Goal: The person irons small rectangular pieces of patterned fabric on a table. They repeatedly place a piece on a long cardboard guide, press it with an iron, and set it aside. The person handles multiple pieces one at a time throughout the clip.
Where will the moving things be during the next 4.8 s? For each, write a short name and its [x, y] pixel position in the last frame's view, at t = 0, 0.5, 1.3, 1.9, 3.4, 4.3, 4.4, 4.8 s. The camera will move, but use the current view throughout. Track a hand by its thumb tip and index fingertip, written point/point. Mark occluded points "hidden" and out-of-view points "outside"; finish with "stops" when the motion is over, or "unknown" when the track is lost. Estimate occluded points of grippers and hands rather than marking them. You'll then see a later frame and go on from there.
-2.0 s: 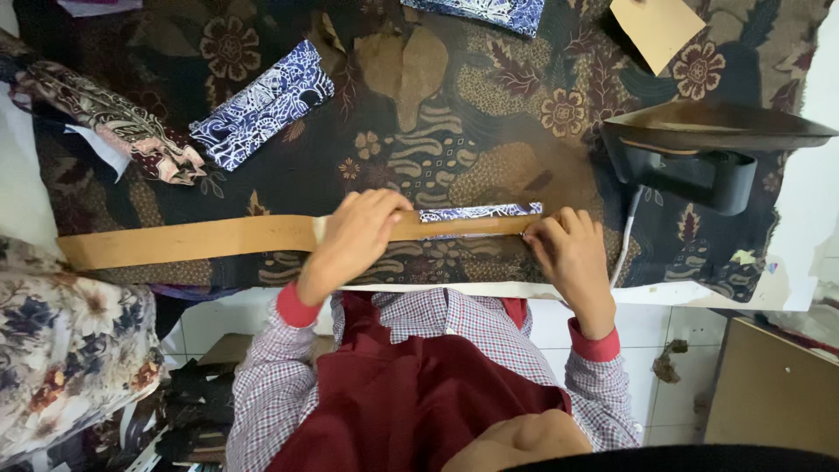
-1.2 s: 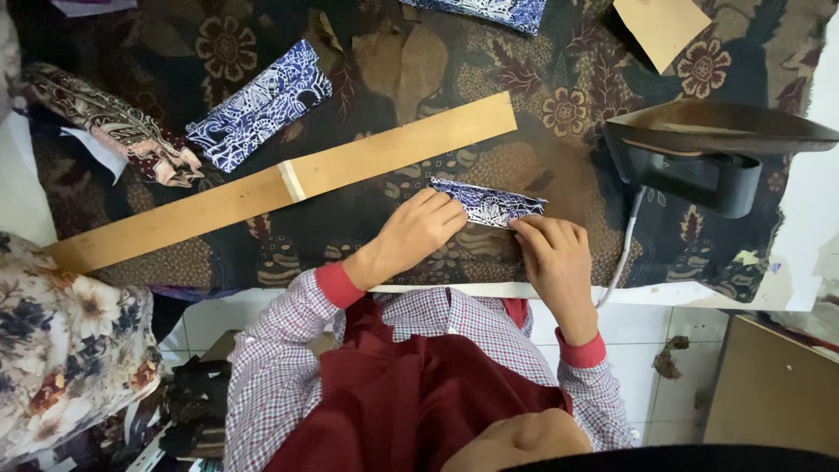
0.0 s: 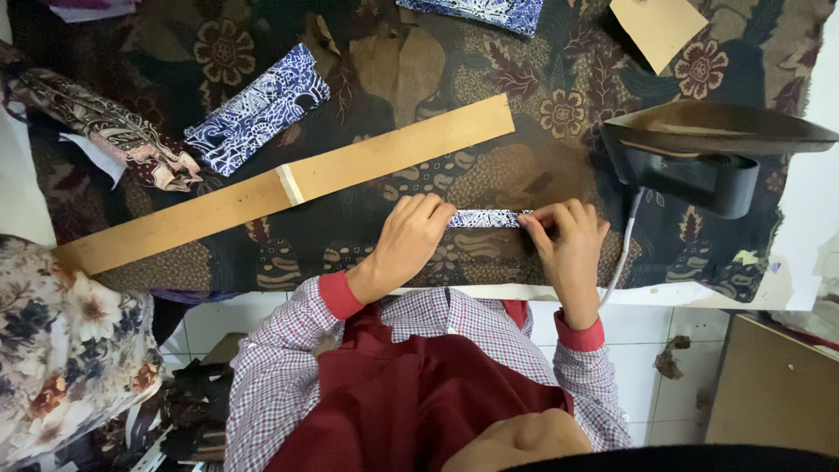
grey electric iron: [704, 156] [704, 156] [702, 158] [570, 234] [567, 237] [473, 221] [477, 215] [523, 215]
blue and white patterned fabric piece: [477, 219] [478, 220] [477, 219] [478, 222] [469, 225] [439, 213] [436, 212] [422, 207]
left hand: [443, 222]/[451, 211] [445, 222]/[454, 210] [473, 240]/[492, 217] [460, 233]/[474, 219] [430, 223]/[410, 218] [402, 205]/[400, 195] [402, 211]/[397, 201] [407, 197]/[400, 191]
right hand: [521, 220]/[534, 222] [518, 218]/[536, 223] [690, 192]/[715, 177] [548, 250]/[582, 244] [539, 250]/[576, 247] [438, 241]/[470, 224] [444, 234]/[474, 217] [496, 219]/[532, 204]

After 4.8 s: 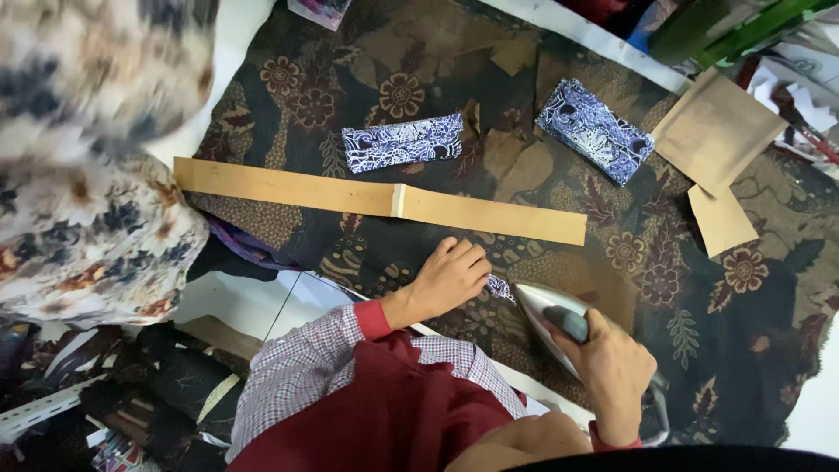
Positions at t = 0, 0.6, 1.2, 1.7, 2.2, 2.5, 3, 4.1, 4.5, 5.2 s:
grey electric iron: [577, 334] [754, 338] [741, 324] [740, 320] [744, 316] [742, 317] [762, 329] stops
blue and white patterned fabric piece: [503, 290] [539, 307] [503, 208] [417, 128] [414, 128] [418, 127] [418, 127] hidden hidden hidden
left hand: [486, 281]/[483, 274] [517, 286]/[525, 280] [467, 209]/[467, 199] [398, 146]/[396, 135] [398, 135]/[397, 134] [415, 146]/[422, 130] [429, 153]/[438, 105] [598, 133]/[596, 130] [598, 125]/[593, 128] [605, 110]/[609, 111]
right hand: [552, 329]/[586, 328] [758, 355]/[769, 344] [703, 339]/[739, 338] [694, 338]/[737, 341] [688, 335]/[736, 339] [686, 336]/[737, 342] [678, 342]/[721, 349] [723, 378]/[763, 393] [725, 363]/[782, 373] [762, 390]/[815, 405]

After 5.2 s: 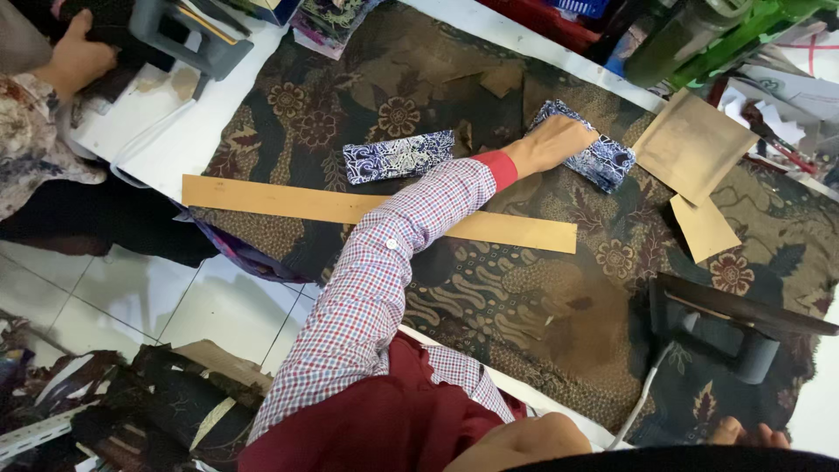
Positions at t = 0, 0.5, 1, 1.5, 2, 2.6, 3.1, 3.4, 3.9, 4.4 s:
long cardboard strip: [375, 210] [375, 210] [375, 210] [375, 210] [375, 210] [375, 210] [393, 260] [390, 279] [389, 287] [384, 288]
blue and white patterned fabric piece: hidden hidden [607, 158] [606, 161] [627, 173] [533, 312] [529, 329] stops
left hand: [581, 140]/[585, 140] [585, 151]/[584, 145] [587, 149]/[589, 148] [586, 155]/[585, 156] [602, 183]/[589, 186] [509, 284]/[524, 262] [490, 297]/[511, 265] [485, 322]/[508, 291] [465, 322]/[479, 292] [466, 323]/[481, 297]
right hand: [751, 404]/[804, 418] [761, 403]/[810, 417] [758, 432]/[803, 449] [763, 437]/[806, 455] [668, 367]/[672, 349] [571, 337]/[598, 319] [602, 338]/[620, 321] [580, 346]/[598, 331] [574, 350]/[606, 335] [571, 349]/[605, 333]

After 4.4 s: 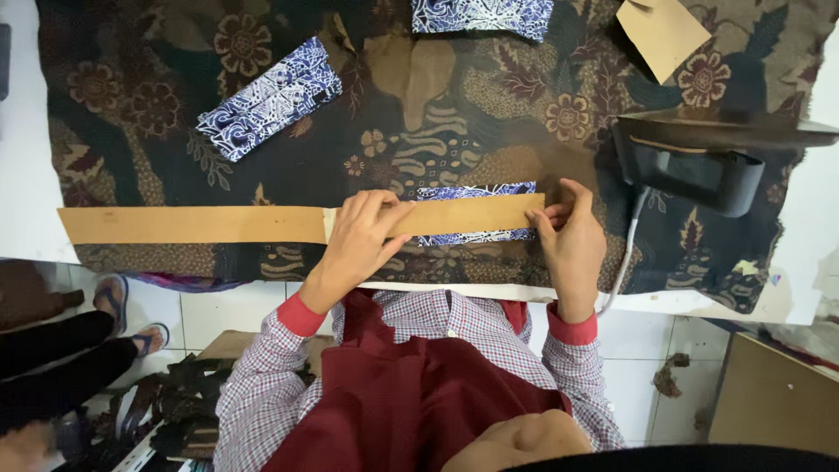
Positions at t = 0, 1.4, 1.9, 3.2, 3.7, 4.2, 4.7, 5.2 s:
grey electric iron: [704, 157] [704, 157] [699, 160] [585, 251] [592, 250] [561, 229] [503, 188] [544, 185]
left hand: [407, 239]/[411, 205] [445, 245]/[476, 233] [446, 243]/[479, 230] [470, 224]/[488, 182] [470, 236]/[490, 208] [467, 241]/[487, 215] [469, 251]/[478, 232] [448, 244]/[460, 232]
right hand: [532, 213]/[565, 183] [523, 225]/[527, 216] [698, 182]/[735, 170] [551, 261]/[588, 262] [558, 259]/[595, 261] [532, 226]/[574, 229] [474, 214]/[506, 197] [509, 206]/[546, 194]

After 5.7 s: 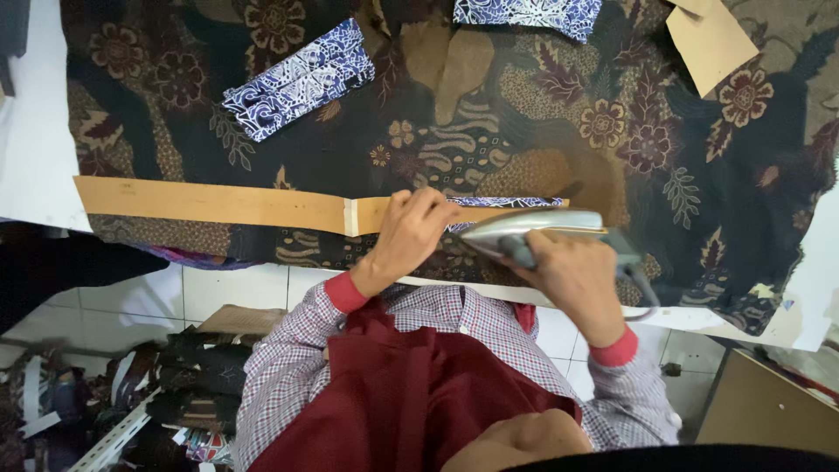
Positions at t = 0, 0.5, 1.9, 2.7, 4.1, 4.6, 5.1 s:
long cardboard strip: [330, 212] [332, 210] [331, 186] [315, 174] stops
grey electric iron: [544, 240] [554, 229] [723, 167] stops
blue and white patterned fabric piece: [505, 210] [488, 217] [493, 238] [501, 237] [491, 238] stops
left hand: [450, 218]/[457, 210] [430, 231]/[433, 191] [394, 200]/[384, 143] [464, 269]/[467, 260] [462, 256]/[467, 243] [457, 235]/[464, 227] [463, 236]/[464, 229]
right hand: [504, 260]/[538, 254] [520, 230]/[550, 214] [554, 245]/[555, 240] [524, 260]/[524, 245] [532, 252]/[533, 239] [545, 242]/[551, 240] [541, 241]/[560, 244]

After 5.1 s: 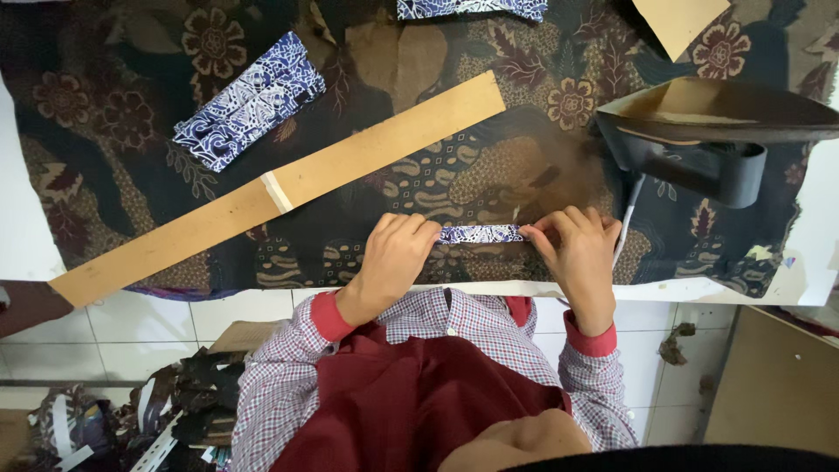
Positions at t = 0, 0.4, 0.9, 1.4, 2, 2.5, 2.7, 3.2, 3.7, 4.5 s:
grey electric iron: [699, 136] [699, 136] [699, 136] [700, 137] [571, 248] [563, 249] [564, 251] [565, 251] [511, 246] [525, 239]
blue and white patterned fabric piece: [469, 235] [474, 232] [482, 232] [481, 231] [479, 233] [469, 237] [470, 237] [472, 238] [436, 237] [440, 232]
left hand: [438, 236]/[439, 228] [440, 238]/[447, 224] [463, 254]/[482, 232] [462, 252]/[481, 231] [460, 249]/[473, 231] [430, 244]/[422, 231] [433, 242]/[421, 232] [431, 238]/[415, 236] [425, 233]/[415, 221] [433, 247]/[428, 238]
right hand: [522, 231]/[542, 232] [525, 227]/[543, 231] [497, 260]/[522, 222] [664, 183]/[721, 170] [554, 266]/[584, 250] [548, 268]/[571, 251] [548, 269]/[571, 253] [549, 272]/[574, 256] [505, 267]/[525, 254] [505, 258]/[530, 236]

